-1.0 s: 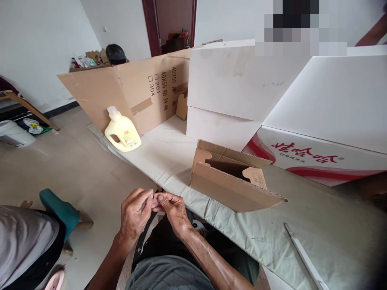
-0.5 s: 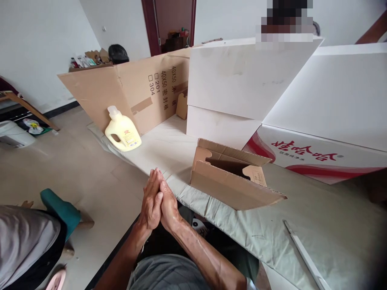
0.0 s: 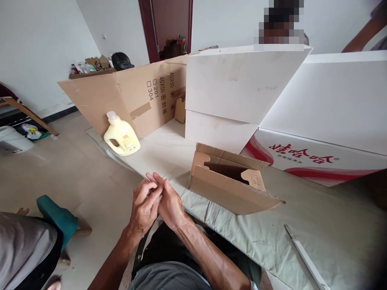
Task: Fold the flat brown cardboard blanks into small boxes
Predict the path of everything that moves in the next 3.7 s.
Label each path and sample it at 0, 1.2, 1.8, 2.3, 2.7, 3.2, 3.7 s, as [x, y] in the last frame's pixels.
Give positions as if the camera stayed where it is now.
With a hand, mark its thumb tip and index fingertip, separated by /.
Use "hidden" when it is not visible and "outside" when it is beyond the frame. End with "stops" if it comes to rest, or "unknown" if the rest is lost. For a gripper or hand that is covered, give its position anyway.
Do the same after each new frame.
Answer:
small brown cardboard box: [230, 180] [230, 180] [230, 180] [229, 199] [231, 199] [238, 196] [241, 195]
left hand: [157, 193]/[164, 185] [136, 213]/[137, 192] [207, 174]/[213, 166] [205, 191]/[205, 198] [196, 192]/[208, 187] [199, 182]/[195, 175] [209, 174]/[197, 147]
right hand: [167, 178]/[154, 174] [100, 242]/[95, 215] [264, 196]/[259, 186] unknown

